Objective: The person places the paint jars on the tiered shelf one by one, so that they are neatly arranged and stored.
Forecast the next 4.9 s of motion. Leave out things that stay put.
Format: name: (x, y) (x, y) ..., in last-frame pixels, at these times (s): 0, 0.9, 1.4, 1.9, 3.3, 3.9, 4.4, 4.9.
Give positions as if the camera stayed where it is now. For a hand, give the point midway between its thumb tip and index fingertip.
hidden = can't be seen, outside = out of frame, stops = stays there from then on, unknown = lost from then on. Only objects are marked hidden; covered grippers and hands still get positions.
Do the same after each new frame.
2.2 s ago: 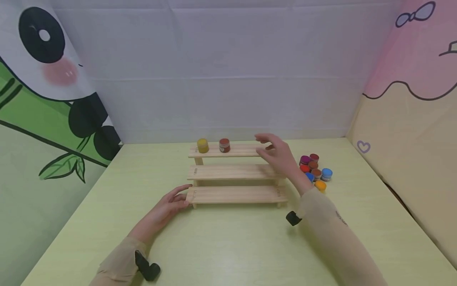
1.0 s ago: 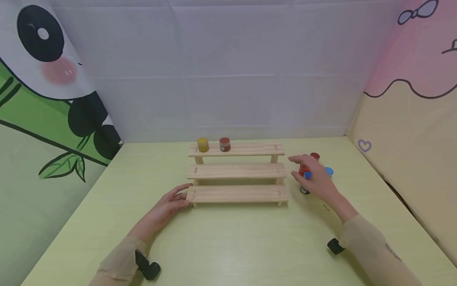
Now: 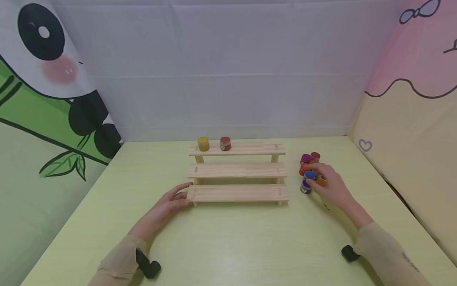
right hand: (299, 174) (305, 179) (307, 181) (311, 183) (313, 186) (313, 186) (313, 186) (310, 175)

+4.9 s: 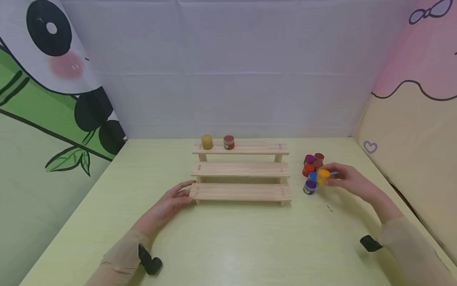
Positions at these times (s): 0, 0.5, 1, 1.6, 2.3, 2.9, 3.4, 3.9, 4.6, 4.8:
orange-yellow paint jar: (323, 177) (314, 165) (302, 158) (281, 148) (259, 145) (251, 142) stops
right hand: (314, 175) (306, 163) (293, 157) (272, 146) (252, 143) (244, 141) stops

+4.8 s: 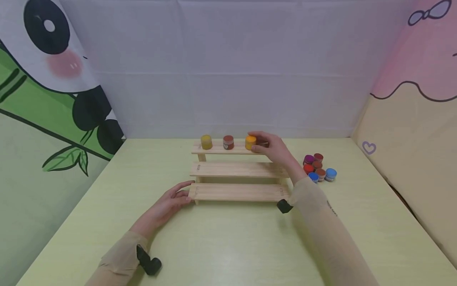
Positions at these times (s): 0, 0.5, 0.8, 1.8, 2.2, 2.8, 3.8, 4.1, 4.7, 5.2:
right hand: (243, 141) (243, 141) (243, 141) (244, 140) (246, 140) (260, 141) (285, 150) (290, 160) (296, 177) (298, 184)

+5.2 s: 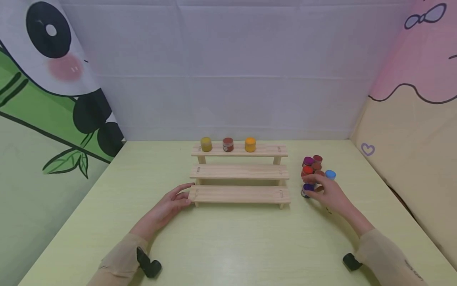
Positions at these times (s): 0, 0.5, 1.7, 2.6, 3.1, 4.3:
dark violet paint jar: (307, 191) (308, 194) (308, 195) (304, 185) (299, 169) (283, 151)
right hand: (297, 185) (296, 194) (300, 193) (296, 183) (291, 168) (276, 150)

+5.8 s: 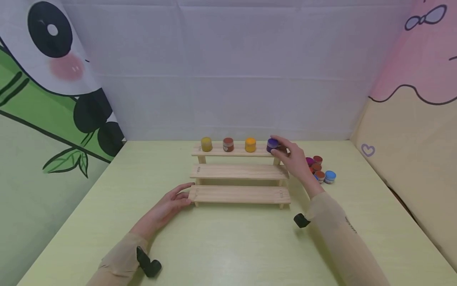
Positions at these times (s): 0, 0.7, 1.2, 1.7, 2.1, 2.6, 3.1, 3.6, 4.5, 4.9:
right hand: (265, 143) (265, 144) (265, 144) (267, 145) (277, 145) (286, 150) (293, 157) (297, 167) (300, 175) (301, 176)

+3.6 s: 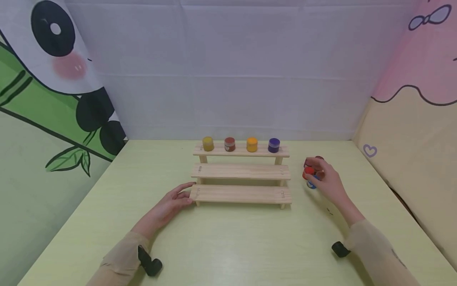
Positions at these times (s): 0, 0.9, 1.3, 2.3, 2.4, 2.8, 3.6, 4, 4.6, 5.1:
right hand: (299, 167) (301, 175) (302, 176) (299, 187) stops

